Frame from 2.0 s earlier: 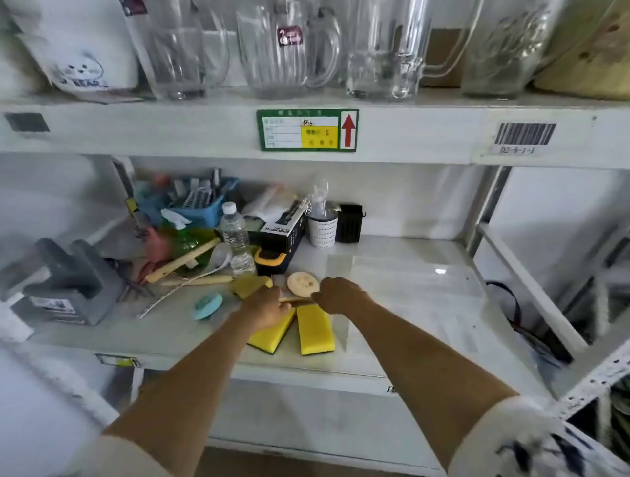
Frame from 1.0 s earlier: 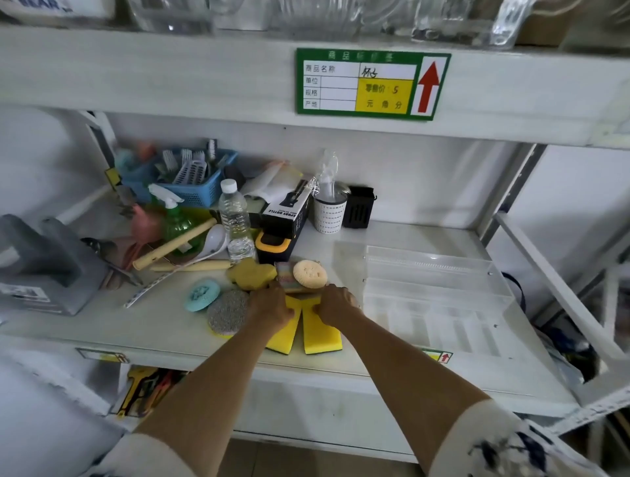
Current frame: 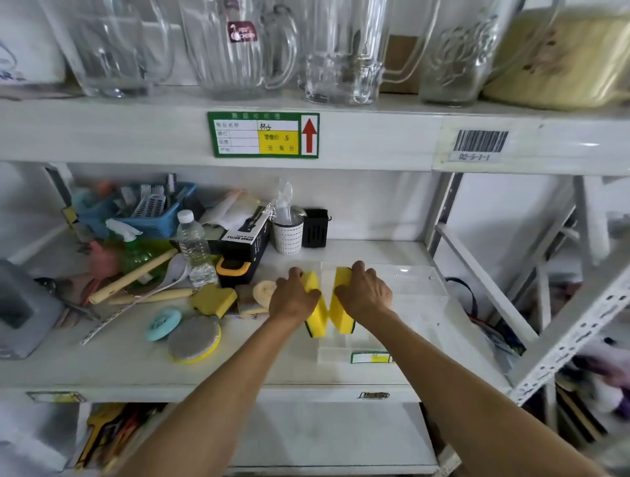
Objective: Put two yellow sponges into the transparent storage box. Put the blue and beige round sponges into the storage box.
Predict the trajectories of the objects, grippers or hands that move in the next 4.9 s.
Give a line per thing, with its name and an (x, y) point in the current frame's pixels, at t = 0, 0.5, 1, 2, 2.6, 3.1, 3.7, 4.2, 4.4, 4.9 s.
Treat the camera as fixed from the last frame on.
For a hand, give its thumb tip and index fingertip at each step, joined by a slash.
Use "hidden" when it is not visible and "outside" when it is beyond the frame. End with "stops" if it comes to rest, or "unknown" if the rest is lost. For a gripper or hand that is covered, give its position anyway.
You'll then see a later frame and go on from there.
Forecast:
yellow rectangular sponge with green scouring side: (315, 307) (323, 303) (328, 301) (327, 323) stops
yellow rectangular sponge with green scouring side: (342, 303) (341, 310) (345, 312) (342, 333) (343, 320) stops
blue round sponge: (163, 324) (163, 324) (163, 324) (163, 324) (163, 324) (163, 324) (173, 317) (236, 276) (293, 261) (376, 290)
beige round sponge: (264, 293) (264, 293) (264, 293) (264, 293) (264, 293) (263, 294) (261, 296) (282, 259) (323, 256) (405, 302)
left hand: (317, 291)/(300, 272) (334, 300)/(317, 274) (339, 298)/(321, 273) (329, 312)/(322, 292) (181, 320)/(176, 314) (160, 318)/(145, 313) (180, 320)/(153, 312) (239, 272)/(227, 263) (296, 260)/(284, 248) (378, 290)/(375, 272)
right hand: (342, 288)/(355, 275) (341, 301)/(357, 286) (344, 298)/(361, 290) (336, 279)/(344, 284) (232, 315)/(235, 314) (253, 283)/(261, 271) (262, 299)/(275, 284) (277, 264)/(292, 250) (322, 255)/(336, 243) (409, 293)/(415, 288)

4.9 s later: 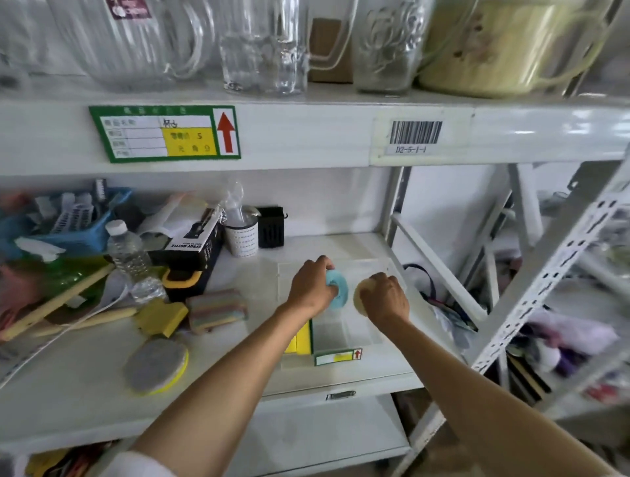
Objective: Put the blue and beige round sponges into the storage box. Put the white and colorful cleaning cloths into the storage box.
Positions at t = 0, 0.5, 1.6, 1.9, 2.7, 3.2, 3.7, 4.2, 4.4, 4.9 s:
blue round sponge: (333, 290) (331, 332) (324, 328) stops
beige round sponge: (364, 297) (367, 321) (375, 321) stops
white oval cleaning cloth with yellow edge: (156, 366) (156, 366) (156, 366) (156, 366) (165, 363) (167, 365) (169, 365) (174, 369) (178, 370) (199, 350)
rainbow striped cleaning cloths: (216, 310) (216, 310) (216, 310) (216, 310) (216, 310) (215, 313) (219, 326) (228, 330) (232, 320) (242, 288)
left hand: (336, 288)/(332, 270) (326, 308)/(332, 301) (292, 283)/(287, 276) (204, 313)/(205, 315) (153, 349)/(135, 344) (163, 347)/(144, 339) (167, 348)/(151, 341) (175, 353)/(156, 343) (181, 353)/(156, 349) (205, 333)/(188, 320)
right hand: (367, 288)/(373, 281) (378, 312)/(376, 303) (311, 275)/(313, 268) (235, 304)/(236, 294) (195, 305)/(201, 291) (186, 316)/(201, 293) (196, 327)/(205, 301) (204, 334)/(214, 308) (212, 324)/(223, 296) (225, 285)/(242, 264)

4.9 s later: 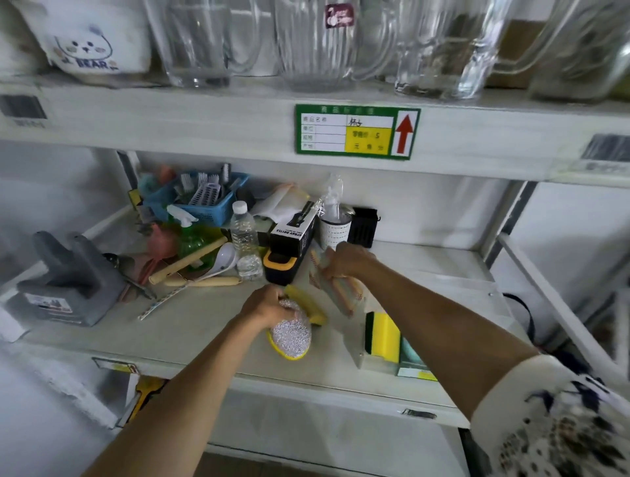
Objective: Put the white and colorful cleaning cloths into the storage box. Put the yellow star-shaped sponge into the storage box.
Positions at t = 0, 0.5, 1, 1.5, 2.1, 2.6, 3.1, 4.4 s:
white oval cleaning cloth with yellow edge: (290, 329) (355, 272) (405, 275) (397, 280) (394, 279) stops
rainbow striped cleaning cloths: (335, 281) (401, 257) (452, 283) (455, 292) (451, 291) (457, 289) stops
yellow star-shaped sponge: (308, 306) (308, 306) (308, 306) (308, 306) (308, 306) (308, 306) (298, 311) (477, 274)
left hand: (299, 315)/(284, 300) (350, 258)/(349, 243) (393, 260)/(405, 248) (389, 267)/(397, 252) (390, 270)/(383, 249) (301, 279)/(297, 273) (281, 321)/(273, 309) (446, 278)/(446, 274)
right hand: (323, 275)/(339, 259) (393, 239)/(402, 244) (454, 270)/(454, 271) (454, 281)/(454, 277) (438, 275)/(447, 255) (332, 275)/(326, 263) (316, 310)/(318, 303) (466, 276)/(473, 274)

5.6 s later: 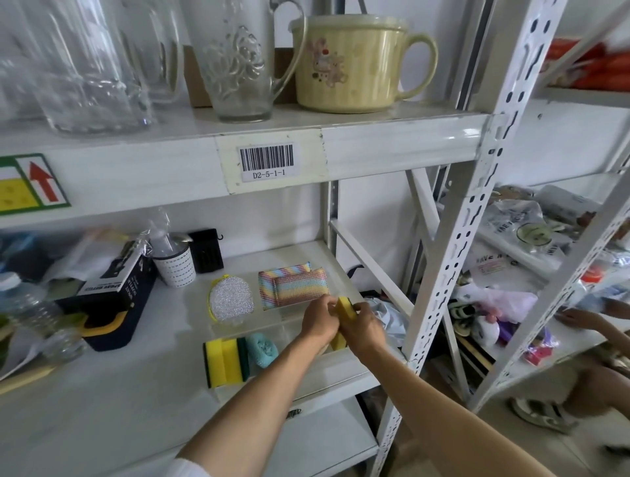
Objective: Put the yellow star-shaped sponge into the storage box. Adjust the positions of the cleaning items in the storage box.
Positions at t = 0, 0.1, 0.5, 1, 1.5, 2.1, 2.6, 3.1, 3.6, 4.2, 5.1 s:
left hand: (335, 312)/(337, 298) (336, 312)/(338, 299) (314, 300)/(314, 293) (211, 317)/(211, 307) (219, 347)/(213, 337) (220, 335)/(220, 330) (219, 331)/(223, 339) (215, 333)/(217, 350) (213, 335)/(218, 348) (227, 341)/(222, 325) (229, 361)/(226, 320)
right hand: (336, 315)/(354, 308) (336, 312)/(355, 305) (320, 302)/(321, 291) (246, 326)/(253, 319) (234, 351)/(242, 346) (240, 331)/(245, 346) (243, 330)/(244, 349) (245, 334)/(245, 342) (252, 339)/(246, 337) (235, 341)/(237, 343) (250, 345)/(243, 339)

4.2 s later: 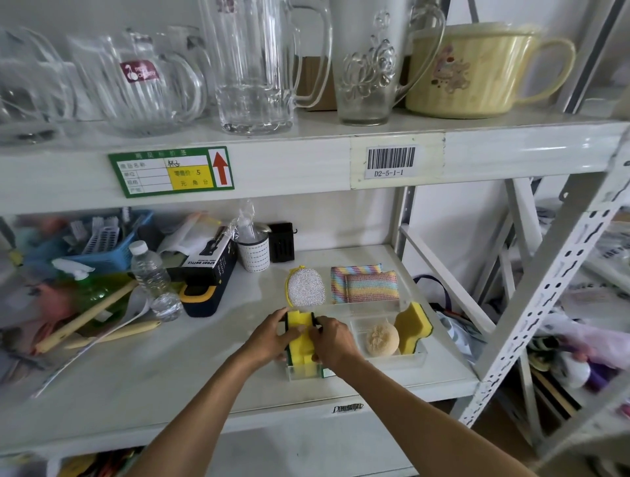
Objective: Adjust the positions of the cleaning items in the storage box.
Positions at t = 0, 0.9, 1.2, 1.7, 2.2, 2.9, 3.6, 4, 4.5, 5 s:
yellow rectangular sponge with green scouring side: (309, 342) (309, 335) (304, 333) (308, 332) (305, 333) (302, 332) (302, 333) (304, 335) (305, 336) (298, 336)
left hand: (304, 325)/(298, 310) (305, 344)/(303, 306) (301, 340)/(303, 305) (303, 336)/(303, 301) (305, 338)/(297, 307) (298, 348)/(296, 312) (296, 348)/(295, 312) (298, 351)/(296, 314) (300, 353)/(298, 324) (295, 355)/(292, 324)
right hand: (311, 327)/(311, 330) (324, 333)/(317, 327) (326, 331)/(318, 321) (333, 325)/(324, 317) (323, 325)/(318, 313) (306, 342)/(305, 298) (308, 343)/(306, 302) (312, 350)/(308, 309) stops

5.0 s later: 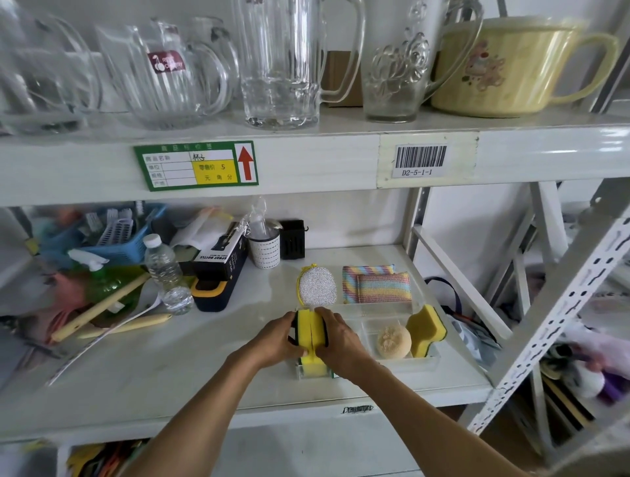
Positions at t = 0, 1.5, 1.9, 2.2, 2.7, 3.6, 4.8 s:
yellow rectangular sponge with green scouring side: (305, 337) (314, 338) (316, 339) (339, 335) stops
yellow rectangular sponge with green scouring side: (318, 336) (328, 339) (332, 340) (350, 338) stops
blue round sponge: hidden (344, 336) (344, 336) (344, 336) (353, 334) (367, 330) (367, 332)
left hand: (306, 353)/(303, 323) (317, 347)/(312, 303) (319, 346)/(311, 295) (349, 313)/(351, 292) (346, 330)/(351, 330) (343, 322)/(347, 314) (341, 324)/(348, 315)
right hand: (321, 348)/(317, 309) (325, 345)/(327, 307) (328, 347)/(331, 302) (377, 321)/(374, 306) (397, 333)/(400, 323) (390, 329)/(389, 307) (388, 325)/(382, 309)

